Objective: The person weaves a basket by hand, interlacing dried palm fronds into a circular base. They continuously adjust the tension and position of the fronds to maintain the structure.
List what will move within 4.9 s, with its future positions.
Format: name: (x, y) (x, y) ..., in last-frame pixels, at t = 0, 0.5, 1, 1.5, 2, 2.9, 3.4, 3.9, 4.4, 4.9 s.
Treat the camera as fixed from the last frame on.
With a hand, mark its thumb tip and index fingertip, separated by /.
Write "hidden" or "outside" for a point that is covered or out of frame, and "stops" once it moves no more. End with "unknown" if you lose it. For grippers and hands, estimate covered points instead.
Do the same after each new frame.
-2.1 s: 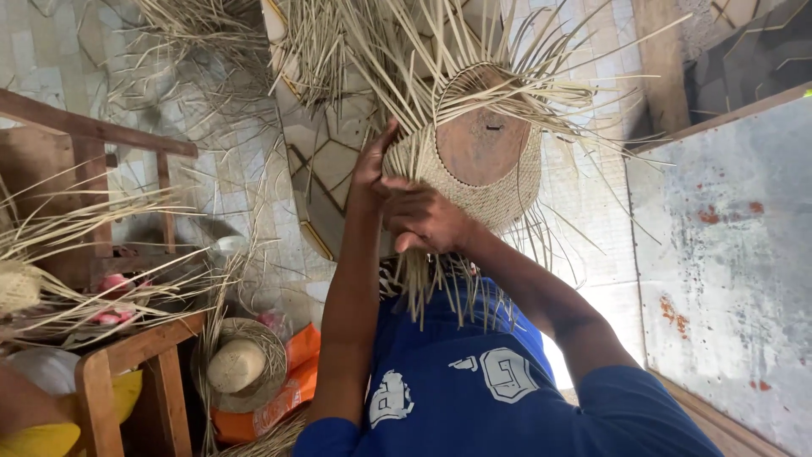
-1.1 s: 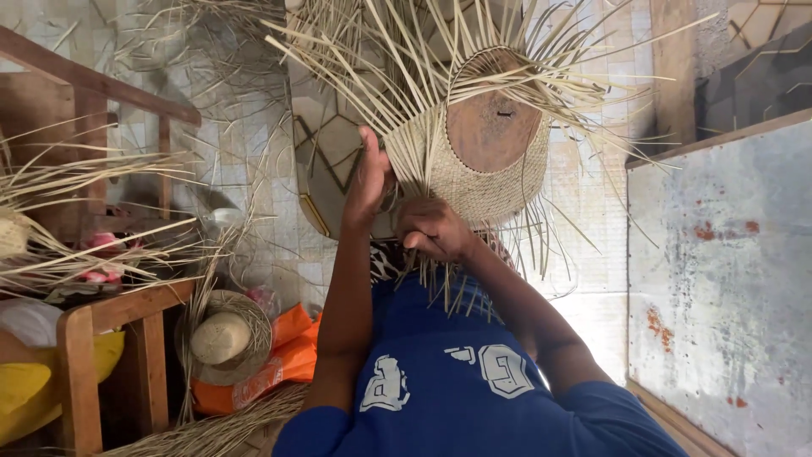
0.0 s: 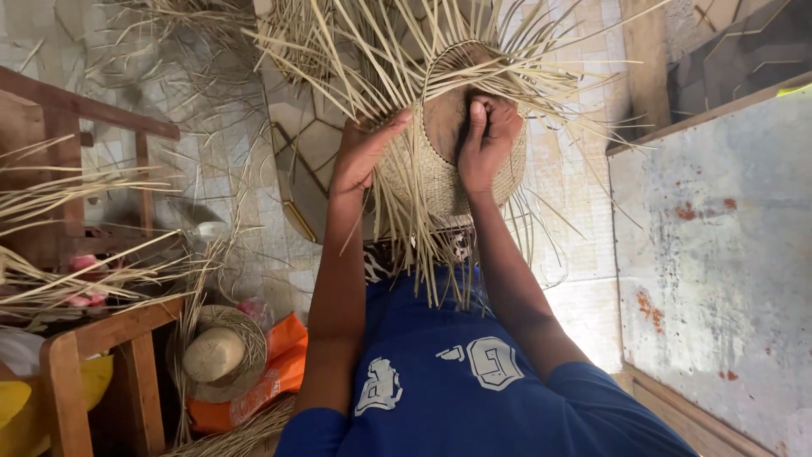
partly woven palm basket on a wooden form: (459, 142) (472, 137) (474, 137) (471, 135) (474, 128) (472, 138) (472, 134) (465, 135) stops
left hand: (417, 124)/(404, 104) (440, 167)/(418, 144) (438, 169)/(420, 152) (422, 157)/(417, 147) (420, 144)/(417, 157) (388, 186)/(434, 203) (410, 218)/(426, 228) (388, 204)/(392, 220) (346, 190)/(316, 185) (360, 194)/(363, 197)
right hand: (478, 104)/(474, 99) (488, 106)/(479, 105) (485, 103)/(476, 103) (473, 101)/(485, 95) (399, 83)/(399, 89) (401, 215)/(429, 134) (393, 224)/(403, 177) (374, 278)/(361, 259) (382, 278)/(376, 251) (387, 265)/(385, 237)

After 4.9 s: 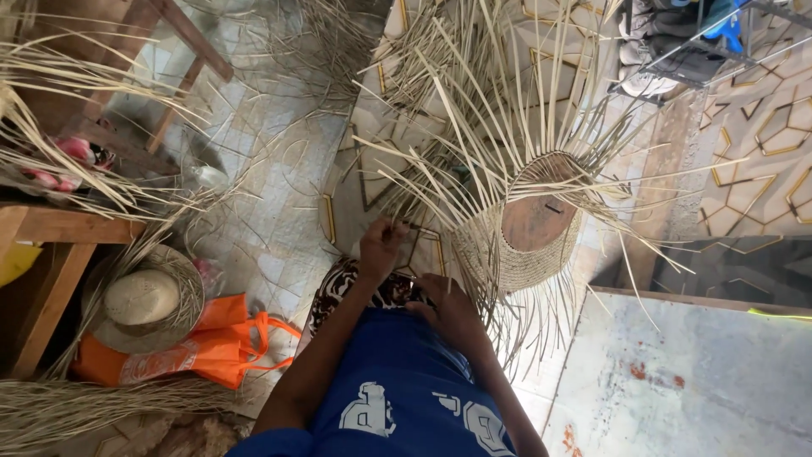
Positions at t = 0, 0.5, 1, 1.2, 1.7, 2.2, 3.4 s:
single long dried palm strip: hidden hidden hidden hidden (422, 169) (417, 187) (427, 192)
left hand: (400, 227)/(399, 230) (405, 232)/(412, 230) (399, 218)/(391, 211) (404, 217)/(398, 212) (393, 176)/(390, 182) (388, 165)/(393, 172) (410, 191)/(408, 190)
right hand: (405, 306)/(412, 279) (412, 267)/(422, 245) (409, 254)/(421, 237) (402, 257)/(406, 255) (398, 265)/(401, 247) (406, 219)/(409, 209) (398, 218)/(405, 218)

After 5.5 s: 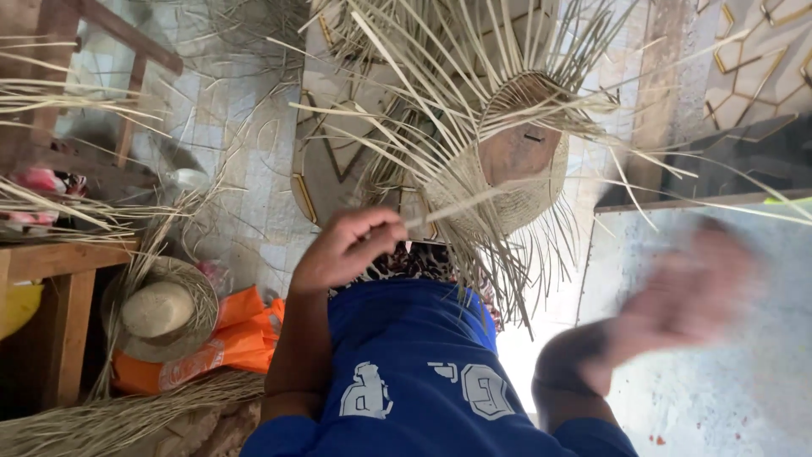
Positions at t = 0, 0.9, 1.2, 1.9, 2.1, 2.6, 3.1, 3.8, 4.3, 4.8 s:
single long dried palm strip: (520, 185) (503, 203) (491, 138) (451, 161) (449, 164) (456, 154) (491, 131) hidden hidden hidden
left hand: (397, 229)/(405, 231) (347, 266)/(343, 284) (351, 209)/(363, 194) (355, 209)/(359, 224) (381, 184)/(395, 193) (420, 186)/(415, 208) (420, 184)/(423, 187) stops
right hand: (630, 247)/(635, 247) (670, 160)/(699, 153) unknown

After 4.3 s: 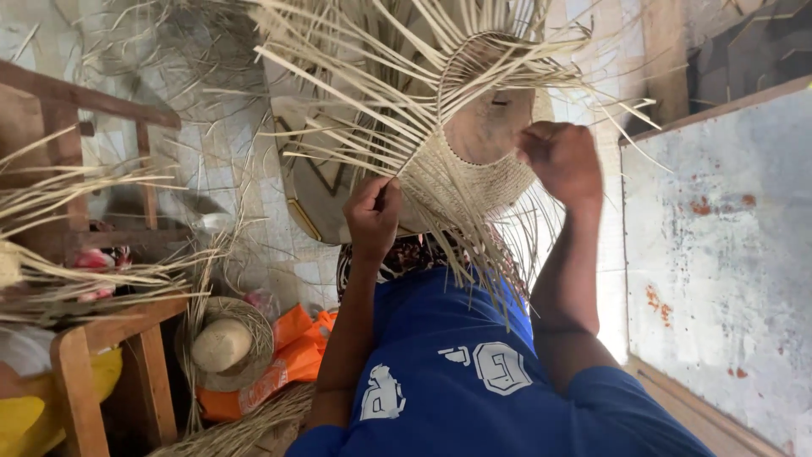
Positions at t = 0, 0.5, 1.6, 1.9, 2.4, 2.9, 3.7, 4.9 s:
partly woven palm basket on a wooden form: (480, 140) (489, 142) (481, 139) (481, 140) (473, 140) (462, 143) stops
left hand: (393, 179)/(398, 180) (396, 178)/(402, 184) (391, 172)/(394, 174) (390, 175)/(395, 181) (391, 177)/(394, 173) (377, 174)/(391, 176) (388, 184)/(387, 164) (393, 173)/(397, 162)
right hand: (513, 130)/(514, 130) (503, 105)/(500, 103) (458, 150)/(424, 135) (391, 157)/(381, 164) (391, 160)/(380, 165) (396, 156)/(379, 151) (401, 145)/(385, 157) (389, 154)/(390, 153)

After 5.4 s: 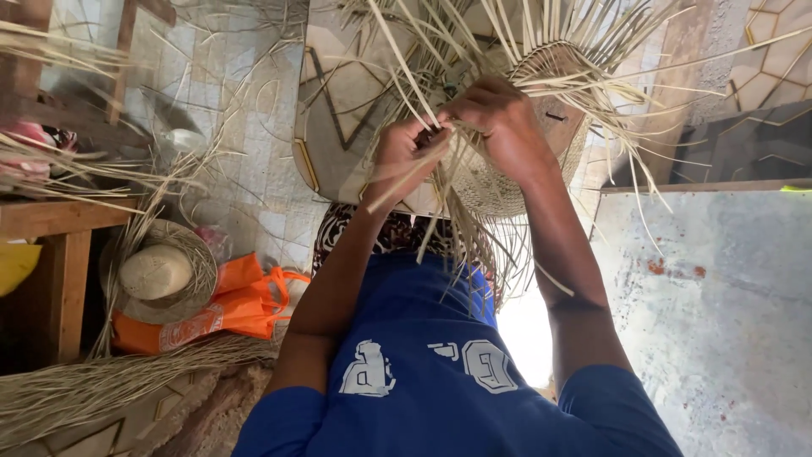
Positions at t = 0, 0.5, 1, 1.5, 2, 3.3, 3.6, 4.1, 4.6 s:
left hand: (450, 138)/(452, 125) (457, 134)/(452, 140) (462, 131)/(457, 137) (465, 121)/(455, 129) (469, 111)/(443, 138) (477, 114)/(459, 125) (485, 101)/(459, 123) (496, 98)/(475, 108) (492, 94)/(472, 107)
right hand: (447, 110)/(447, 115) (455, 118)/(462, 115) (467, 104)/(467, 115) (488, 99)/(480, 110) (483, 108)/(486, 119) (497, 94)/(489, 92) (493, 103)/(500, 110) (491, 99)/(496, 95) (500, 83)/(509, 84)

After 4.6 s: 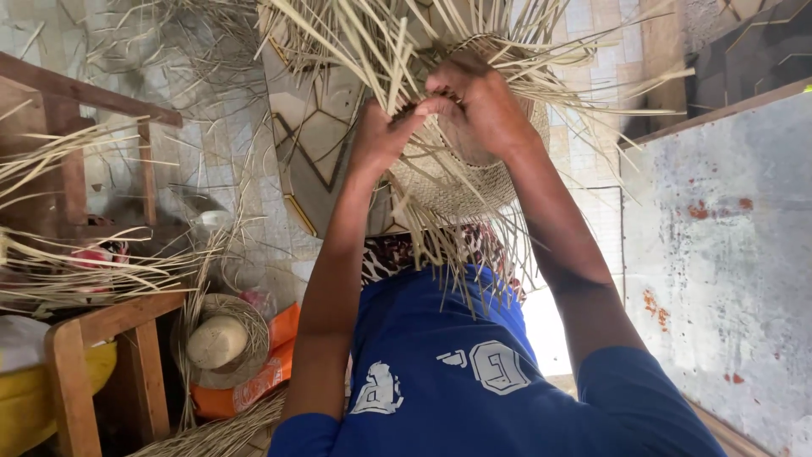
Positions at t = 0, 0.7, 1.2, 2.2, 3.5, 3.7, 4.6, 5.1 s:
partly woven palm basket on a wooden form: (472, 133) (477, 133) (474, 132) (471, 134) (464, 133) (458, 132) (429, 139) (439, 140)
left hand: (426, 110)/(414, 126) (419, 105)/(422, 97) (428, 111)/(403, 136) (441, 103)/(411, 52) (375, 150)/(375, 159) (383, 153)/(383, 165) (361, 179)/(364, 170) (333, 185)/(340, 191)
right hand: (418, 102)/(430, 99) (438, 131)/(451, 130) (498, 183)/(496, 179) (558, 218)/(552, 220) (399, 165)/(392, 154) (387, 192)/(380, 193) (376, 172)/(374, 158) (403, 129)/(398, 135)

